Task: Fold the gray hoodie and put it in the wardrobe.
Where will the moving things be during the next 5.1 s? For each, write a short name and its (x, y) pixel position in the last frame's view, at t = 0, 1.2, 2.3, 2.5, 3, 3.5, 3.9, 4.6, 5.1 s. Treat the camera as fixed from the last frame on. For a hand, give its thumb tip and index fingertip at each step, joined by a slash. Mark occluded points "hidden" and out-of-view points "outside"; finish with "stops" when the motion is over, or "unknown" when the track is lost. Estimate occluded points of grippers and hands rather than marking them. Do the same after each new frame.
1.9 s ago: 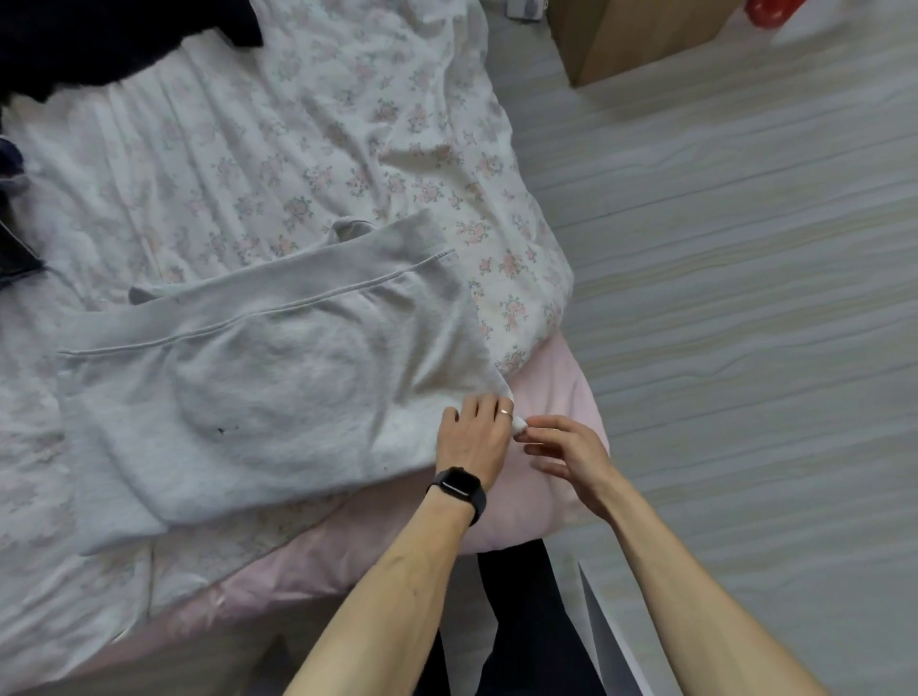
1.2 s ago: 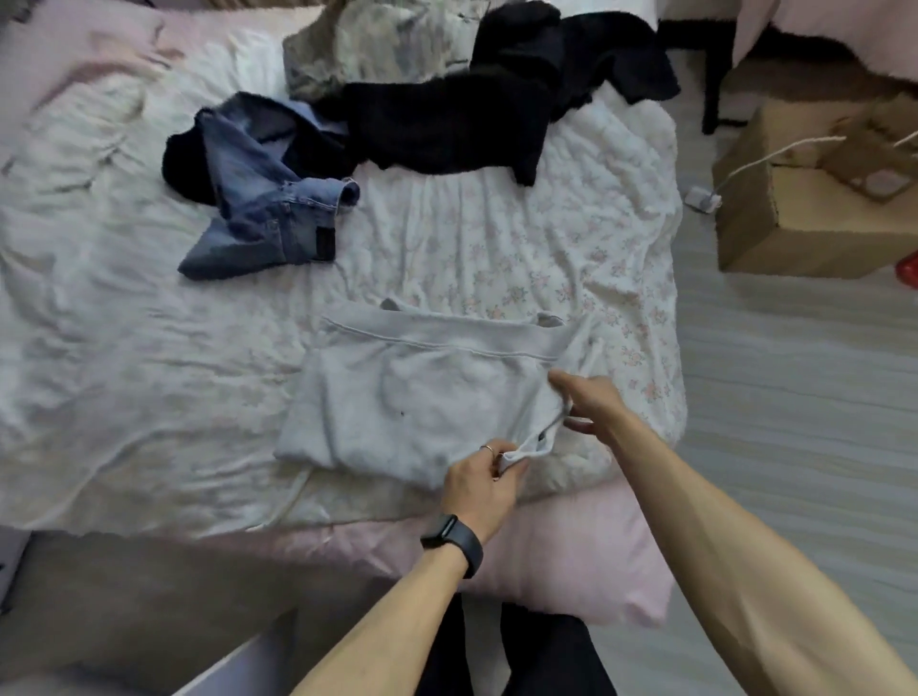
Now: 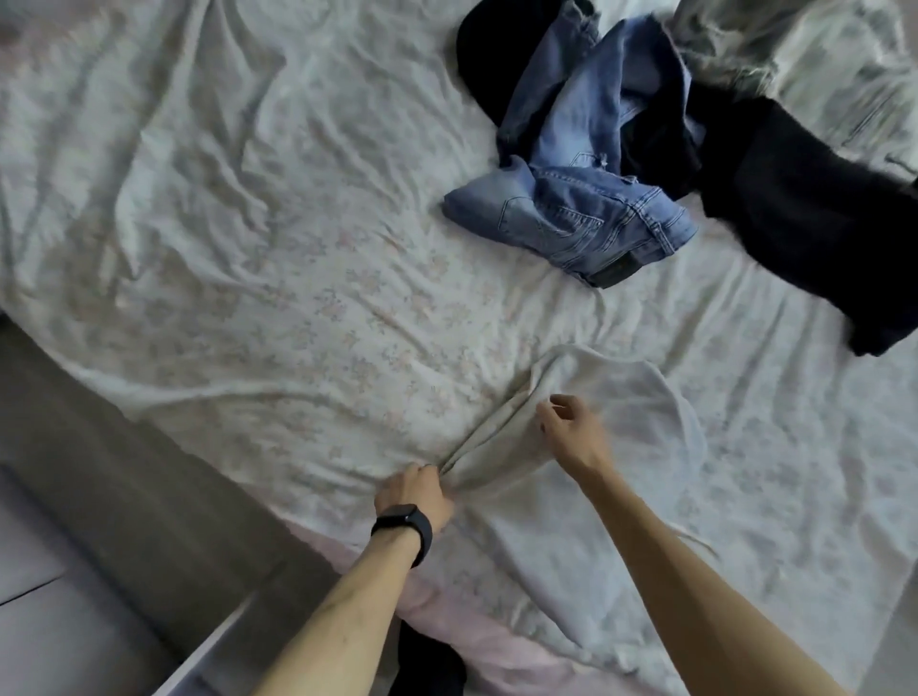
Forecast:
gray hoodie: (581, 481) (592, 494) (567, 480) (587, 489) (563, 475) (564, 473) (580, 484) (578, 481) (571, 480)
left hand: (438, 490)/(435, 479) (603, 498)/(606, 447) (583, 432)/(601, 395) (588, 487)/(610, 445) (554, 473)/(567, 429) (547, 417)/(570, 381) (602, 426)/(619, 390) (536, 426)/(529, 382) (522, 433)/(513, 411)
right hand: (541, 404)/(544, 406) (647, 469)/(677, 438) (543, 522)/(581, 491) (615, 487)/(641, 462) (596, 435)/(628, 411) (568, 499)/(607, 471) (606, 455)/(644, 431) (622, 500)/(673, 495) (609, 522)/(655, 513)

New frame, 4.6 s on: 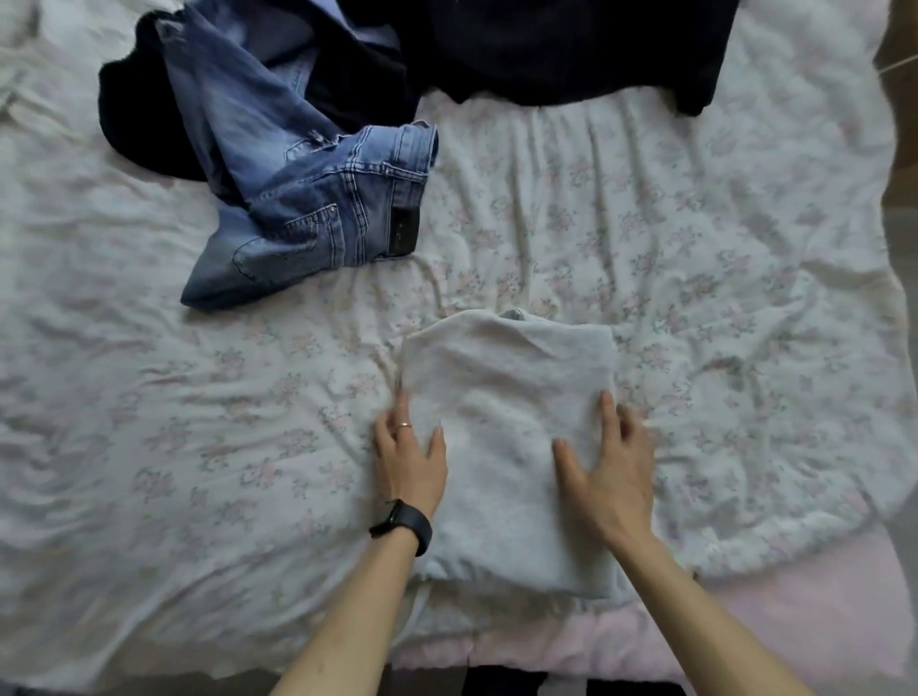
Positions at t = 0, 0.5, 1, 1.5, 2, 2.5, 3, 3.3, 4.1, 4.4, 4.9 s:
gray hoodie: (509, 452) (501, 459) (495, 463) (508, 475) outside hidden hidden hidden hidden hidden hidden
left hand: (439, 429)/(404, 393) (430, 447)/(410, 430) (422, 457)/(390, 425) (429, 470)/(397, 388) (309, 641)/(15, 568) unknown
right hand: (560, 438)/(608, 394) (561, 470)/(607, 420) (559, 477)/(608, 415) (600, 491)/(625, 404) (678, 469)/(780, 282) unknown

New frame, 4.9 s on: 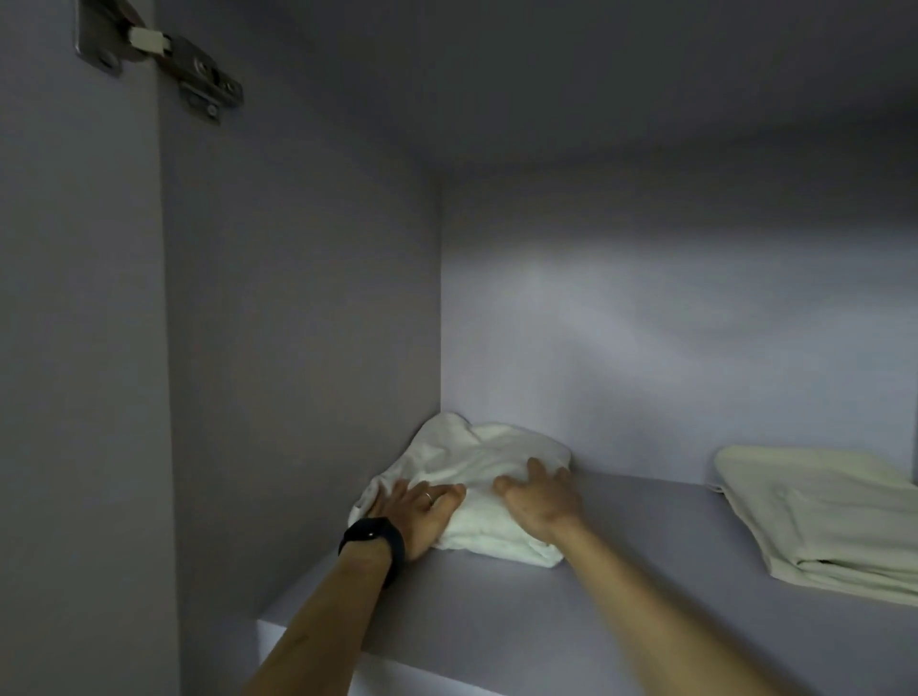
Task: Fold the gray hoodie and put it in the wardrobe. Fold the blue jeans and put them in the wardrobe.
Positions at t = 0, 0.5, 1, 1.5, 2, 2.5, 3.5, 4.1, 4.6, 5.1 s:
gray hoodie: (470, 484) (463, 474) (478, 473) (466, 475) (471, 550) hidden hidden hidden hidden hidden
left hand: (452, 486)/(454, 479) (485, 471)/(479, 460) (456, 457)/(452, 470) (456, 504)/(444, 481) (400, 689)/(398, 617) unknown
right hand: (498, 475)/(535, 459) (488, 468)/(496, 452) (500, 490)/(512, 462) (505, 519)/(511, 473) outside/(474, 621) unknown

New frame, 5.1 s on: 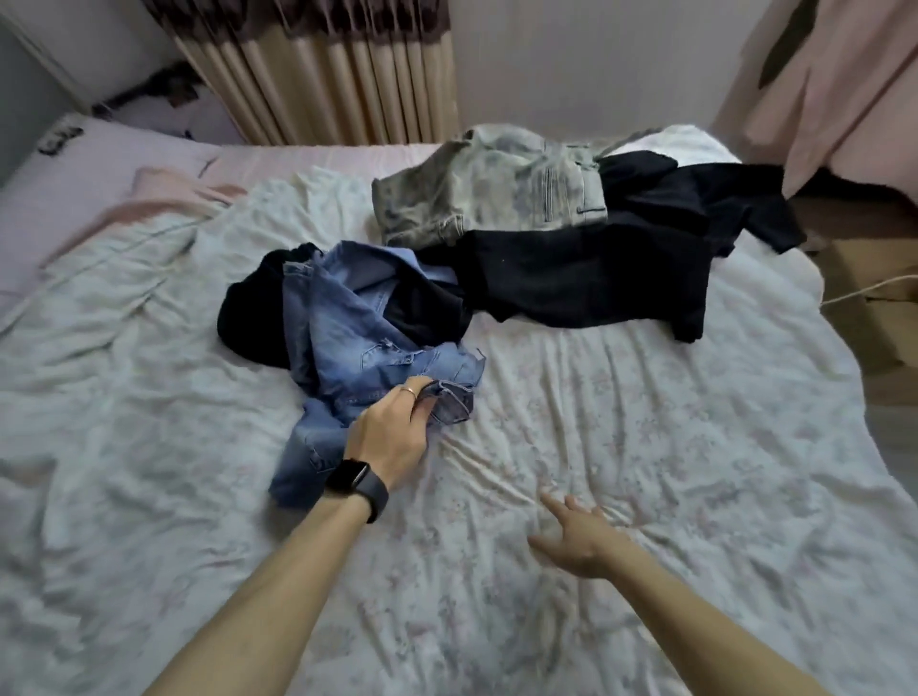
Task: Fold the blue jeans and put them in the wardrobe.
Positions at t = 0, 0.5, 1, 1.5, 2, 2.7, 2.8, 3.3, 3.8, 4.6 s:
blue jeans: (361, 366) (205, 229) hidden hidden hidden hidden hidden hidden hidden hidden
right hand: (525, 533)/(542, 485) (538, 405)/(632, 222) unknown

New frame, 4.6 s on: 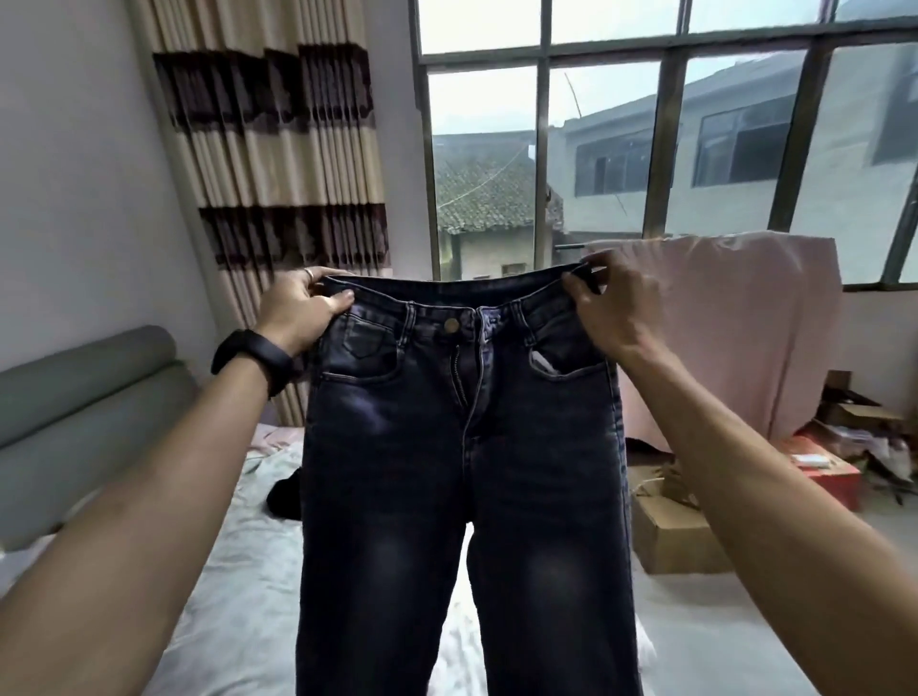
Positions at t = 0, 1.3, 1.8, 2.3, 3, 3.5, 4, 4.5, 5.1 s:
blue jeans: (468, 495) (451, 514) (460, 572) (466, 599) (470, 613) (438, 601) (434, 607) (454, 601) (468, 605)
left hand: (351, 295)/(350, 285) (418, 453)/(413, 441) (446, 659)/(446, 652) outside outside outside outside outside outside
right hand: (566, 272)/(579, 265) (489, 457)/(494, 444) (526, 674)/(543, 670) outside outside outside outside outside outside

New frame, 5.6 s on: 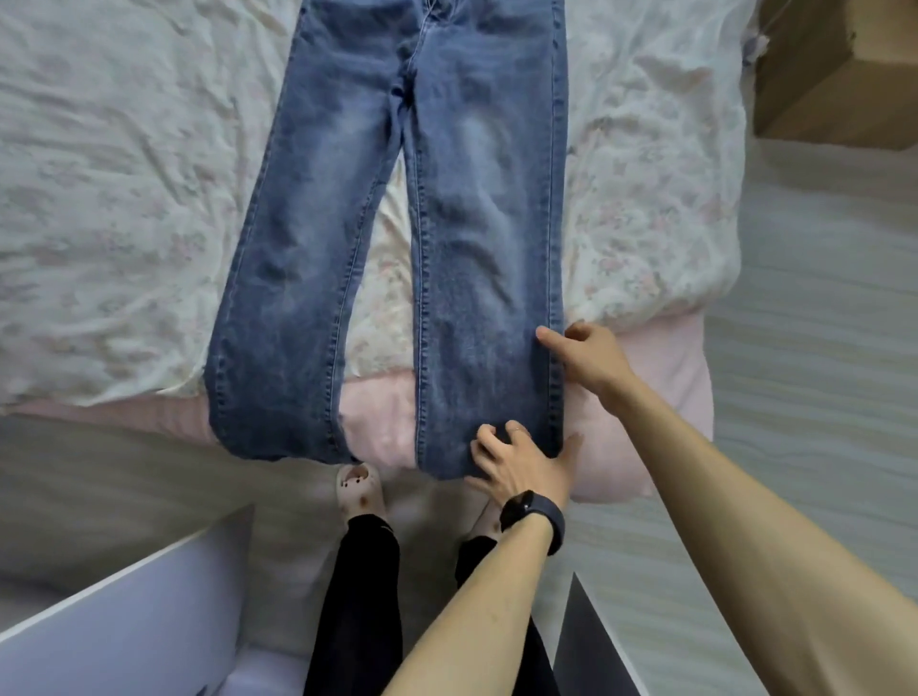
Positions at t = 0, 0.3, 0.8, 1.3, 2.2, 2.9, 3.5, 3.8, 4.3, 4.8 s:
blue jeans: (427, 179) (427, 184) (352, 187) (299, 168) (298, 85) (343, 3) (356, 48) (347, 70) (334, 122) (328, 129)
left hand: (575, 438)/(523, 436) (552, 460)/(522, 445) (377, 491)/(378, 475) (205, 467)/(205, 462) (283, 92)/(286, 72) outside outside outside (356, 58)/(352, 24) (362, 82)/(348, 88)
right hand: (537, 331)/(552, 355) (550, 316)/(573, 357) (434, 273)/(450, 264) (240, 285)/(254, 244) (357, 80)/(394, 68) outside outside outside (394, 104)/(385, 118) (383, 83)/(377, 97)

